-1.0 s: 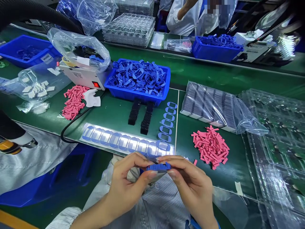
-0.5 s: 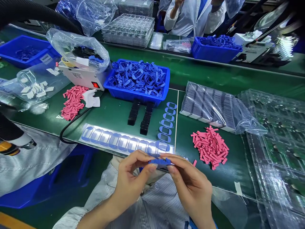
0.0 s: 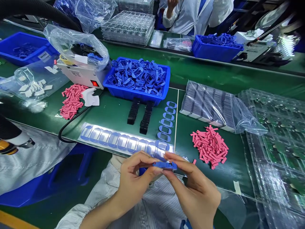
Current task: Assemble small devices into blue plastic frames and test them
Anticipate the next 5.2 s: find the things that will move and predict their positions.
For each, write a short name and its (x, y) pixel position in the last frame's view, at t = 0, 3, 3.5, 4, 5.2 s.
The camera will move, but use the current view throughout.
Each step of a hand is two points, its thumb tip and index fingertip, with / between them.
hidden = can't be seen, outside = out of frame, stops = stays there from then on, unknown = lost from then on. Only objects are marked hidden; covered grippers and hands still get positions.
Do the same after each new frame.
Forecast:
blue plastic frame with white insert: (165, 165) (217, 203) (203, 184) (195, 176) (189, 172)
green circuit board: hidden (295, 188) (216, 179) (222, 183) (194, 180)
left hand: (160, 168)/(159, 165) (212, 196)/(217, 190) (202, 177)/(201, 170) (190, 176)/(194, 163) (193, 185)/(190, 165)
right hand: (167, 170)/(169, 164) outside/(304, 177) (225, 193)/(224, 177) (222, 191)/(225, 175) (208, 196)/(208, 177)

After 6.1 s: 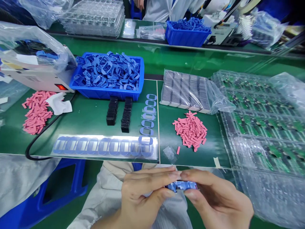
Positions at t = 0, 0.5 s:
blue plastic frame with white insert: (182, 186) (174, 169)
green circuit board: (182, 190) (174, 180)
left hand: (174, 186)/(182, 175) (175, 191)/(173, 165)
right hand: (185, 182)/(183, 179) (181, 202)/(180, 170)

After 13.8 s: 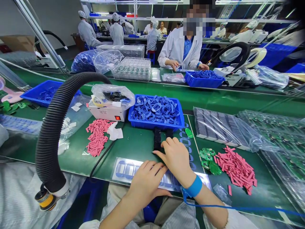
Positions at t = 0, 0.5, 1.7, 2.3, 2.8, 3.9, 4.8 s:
small dark display panel: hidden hidden outside outside (195, 213) (201, 216) (190, 206)
left hand: (173, 202)/(167, 168) (182, 211)/(173, 180) outside/(202, 215) outside/(208, 219) (193, 211)/(194, 199) (199, 213)/(192, 190) (190, 199)/(183, 188)
right hand: (155, 149)/(163, 150) (158, 149)/(162, 153) (208, 217)/(206, 225) (212, 216)/(210, 223) outside (207, 214)/(206, 214) (223, 201)/(223, 191)

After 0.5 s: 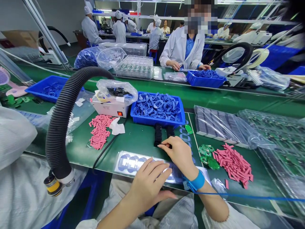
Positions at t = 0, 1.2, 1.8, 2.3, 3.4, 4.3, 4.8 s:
small dark display panel: hidden (193, 210) (199, 212) (193, 199) (199, 202) (189, 194) (205, 217)
left hand: (181, 198)/(173, 171) (195, 211)/(200, 199) (203, 215)/(206, 202) (192, 197)/(193, 188) (197, 199)/(191, 180) (189, 187)/(183, 178) (197, 205)/(207, 209)
right hand: (159, 143)/(163, 147) (205, 201)/(203, 207) (209, 200)/(207, 206) (219, 218)/(216, 223) (204, 201)/(204, 200) (220, 192)/(220, 182) (199, 218)/(202, 206)

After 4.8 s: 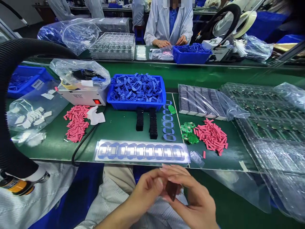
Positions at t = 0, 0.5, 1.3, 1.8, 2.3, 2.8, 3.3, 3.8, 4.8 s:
small dark display panel: (172, 189) (169, 188) (173, 190) (164, 173) (164, 175) (172, 179) (171, 170) (180, 145) (180, 144)
left hand: (163, 181)/(176, 181) (168, 196)/(178, 182) (177, 198)/(179, 175) (167, 179)/(168, 167) (166, 183)/(170, 169) (177, 195)/(167, 150) (173, 186)/(171, 151) (131, 94)/(126, 87) (149, 106)/(156, 99)
right hand: (167, 191)/(169, 181) (179, 189)/(180, 191) (181, 178)/(179, 184) (200, 188)/(199, 194) (193, 159)/(190, 154) (184, 187)/(179, 167) (175, 176)/(174, 164) (181, 149)/(181, 144) (182, 147)/(182, 143)

